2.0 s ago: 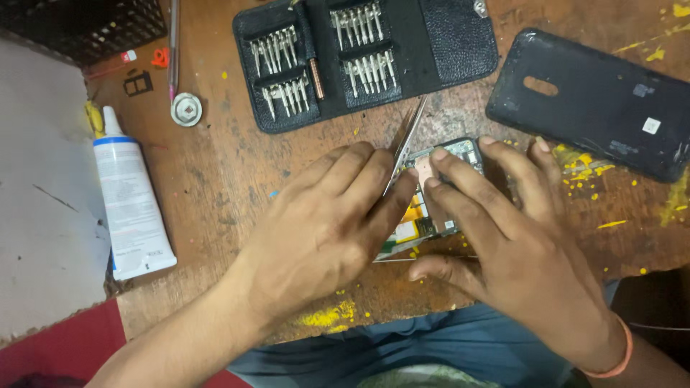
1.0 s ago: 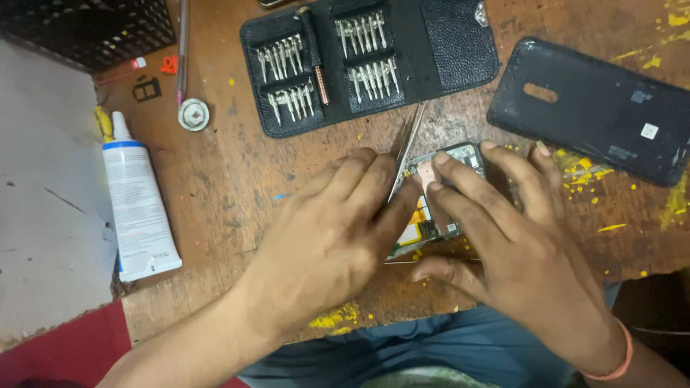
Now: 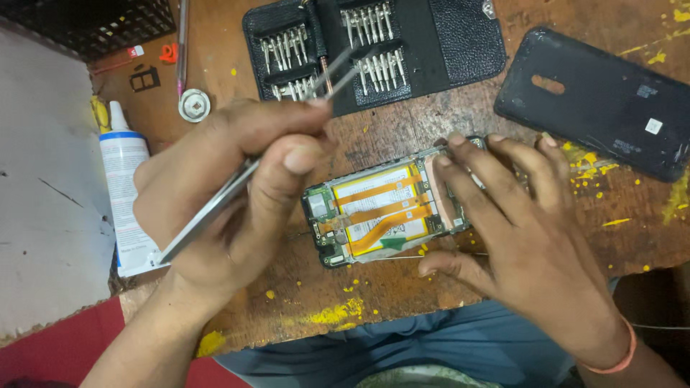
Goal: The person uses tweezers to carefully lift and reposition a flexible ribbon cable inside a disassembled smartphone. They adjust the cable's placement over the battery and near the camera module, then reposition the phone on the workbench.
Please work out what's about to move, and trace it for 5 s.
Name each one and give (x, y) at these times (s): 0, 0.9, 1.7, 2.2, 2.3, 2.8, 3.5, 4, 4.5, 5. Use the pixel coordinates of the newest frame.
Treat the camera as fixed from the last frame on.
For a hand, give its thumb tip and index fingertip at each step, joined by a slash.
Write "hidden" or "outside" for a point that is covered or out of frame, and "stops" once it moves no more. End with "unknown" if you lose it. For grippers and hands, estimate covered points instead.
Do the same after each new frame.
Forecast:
metal tweezers: (239, 183) (333, 187) (356, 220) (362, 229) (359, 222) (357, 220) (367, 217) (360, 220) (229, 158) (256, 156)
left hand: (307, 139)/(303, 109) (377, 186)/(368, 164) (394, 206)/(392, 189) (390, 222)/(386, 206) (401, 213)/(399, 196) (399, 209)/(398, 192) (398, 213)/(403, 189) (402, 210)/(405, 188) (313, 147)/(276, 92) (342, 163)/(305, 108)
right hand: (420, 273)/(446, 164) (425, 273)/(442, 171) (421, 275)/(437, 176) (421, 272)/(439, 175) (422, 273)/(440, 175) (422, 271)/(437, 175) (415, 278)/(435, 186) (415, 274)/(433, 185) (427, 274)/(437, 171) (424, 268)/(436, 168)

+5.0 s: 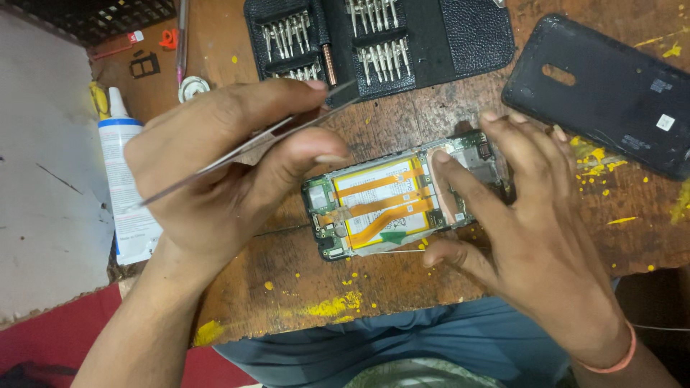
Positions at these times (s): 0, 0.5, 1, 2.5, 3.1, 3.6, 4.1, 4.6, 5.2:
metal tweezers: (253, 145) (265, 176) (398, 218) (382, 255) (391, 257) (388, 264) (397, 257) (415, 259) (258, 191)
left hand: (342, 154)/(304, 97) (325, 143)/(301, 122) (435, 307)/(440, 189) (392, 267)/(413, 241) (379, 268)/(392, 247) (387, 266)/(397, 245) (386, 280)/(401, 255) (423, 283)/(425, 257) (288, 176)/(283, 160)
right hand: (423, 263)/(439, 162) (490, 264)/(582, 191) (509, 361)/(506, 334) (529, 272)/(543, 267) (504, 314)/(526, 275) (442, 274)/(442, 210) (445, 268)/(445, 214) (446, 271)/(443, 211) (446, 293)/(445, 221)

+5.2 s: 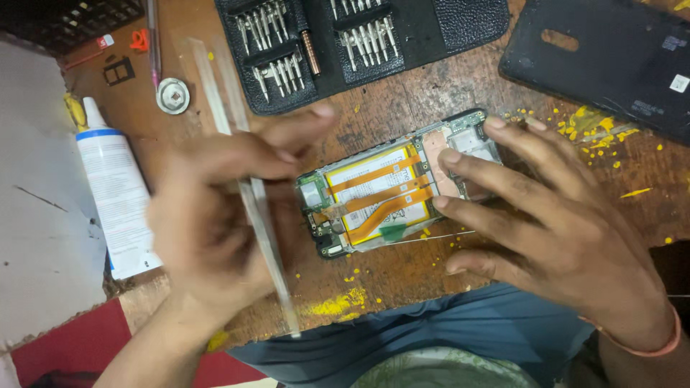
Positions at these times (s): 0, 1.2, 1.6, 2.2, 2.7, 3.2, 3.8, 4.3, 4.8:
metal tweezers: (248, 189) (407, 257) (404, 254) (415, 260) (374, 237) (320, 182) (311, 180) (276, 198) (275, 202)
disassembled smartphone: (397, 183) (398, 180) (397, 180) (393, 180) (399, 169) (394, 169) (404, 185) (389, 183) (380, 182)
left hand: (279, 170)/(271, 154) (418, 274)/(416, 259) (406, 278)/(413, 256) (412, 266)/(423, 259) (385, 246)/(390, 228) (362, 162)/(356, 150) (339, 153)/(358, 138) (294, 173)/(332, 163) (290, 177)/(331, 162)
right hand: (456, 278)/(450, 205) (459, 294)/(460, 199) (445, 295)/(452, 223) (443, 289)/(446, 218) (490, 305)/(503, 268) (430, 322)/(427, 311) (433, 314)/(427, 311) (455, 303)/(441, 289) (423, 300)/(408, 285)

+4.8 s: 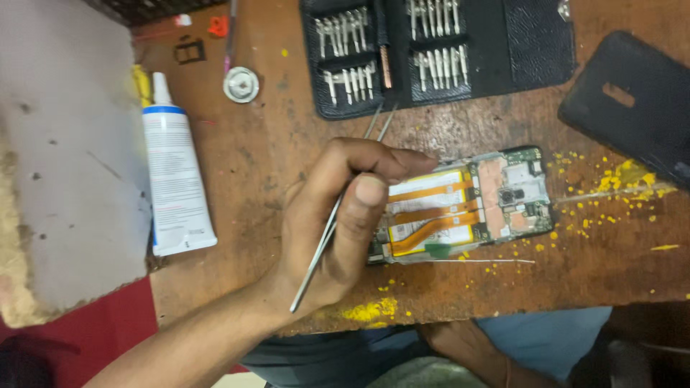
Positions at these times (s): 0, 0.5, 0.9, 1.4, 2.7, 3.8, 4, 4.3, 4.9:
metal tweezers: (337, 208) (343, 210) (349, 214) (411, 258) (368, 323) (368, 261) (367, 257) (368, 253) (368, 248)
thin white antenna cable: (466, 261) (466, 261) (466, 261) (466, 261) (466, 258) (470, 245) (468, 243) (470, 249) (434, 262)
left hand: (370, 189)/(389, 177) (383, 193)/(395, 182) (384, 200)/(394, 181) (471, 286)/(450, 245) outside/(385, 307) (385, 257)/(396, 232) (390, 246)/(392, 231) (393, 246)/(393, 227) (396, 239)/(392, 219)
right hand: (418, 317)/(405, 300) (433, 319)/(419, 301) (434, 330)/(419, 310) (440, 331)/(419, 320) (526, 259)/(543, 242) (540, 243)/(553, 230) (538, 233)/(551, 220) (527, 239)/(552, 220) (437, 263)/(453, 230)

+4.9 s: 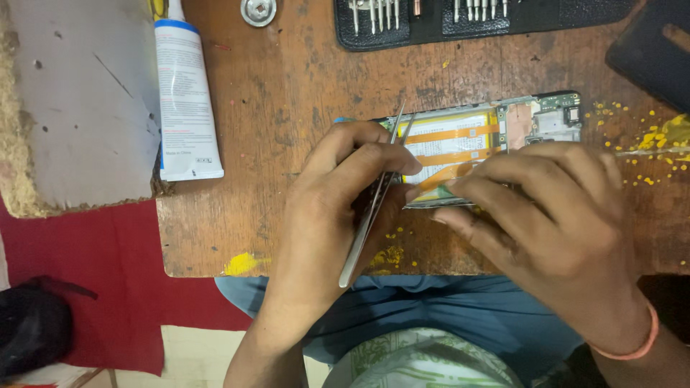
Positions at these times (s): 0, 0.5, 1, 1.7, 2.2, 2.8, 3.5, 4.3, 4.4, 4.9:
metal tweezers: (376, 194) (378, 195) (353, 285) (375, 295) (378, 294) (378, 294) (372, 292) (377, 292) stops
left hand: (407, 188)/(405, 163) (405, 190)/(407, 161) (380, 256)/(354, 221) (398, 262)/(391, 256) (401, 254)/(393, 252) (401, 254)/(393, 251) (393, 256)/(384, 254) stops
right hand: (446, 223)/(467, 187) (437, 225)/(455, 188) (443, 224)/(444, 192) (441, 225)/(437, 187) (440, 224)/(438, 189) (443, 220)/(443, 192) (449, 216)/(450, 190) (447, 216)/(443, 181) stops

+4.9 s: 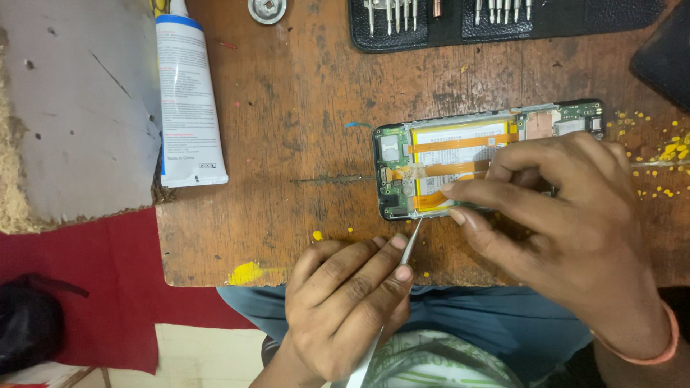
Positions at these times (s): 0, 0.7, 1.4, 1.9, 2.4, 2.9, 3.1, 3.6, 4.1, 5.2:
metal tweezers: (390, 302) (386, 301) (398, 302) (399, 302) (396, 303) (393, 302) (393, 302) (402, 302) (408, 303) (401, 305)
left hand: (408, 266)/(399, 263) (408, 276)/(397, 265) (414, 273)/(408, 268) (412, 265)/(411, 262) (412, 267)/(407, 264) (405, 265)/(402, 265) (408, 262)/(404, 266) (420, 263)/(415, 262) (419, 263)/(421, 262) (412, 269)/(409, 269)

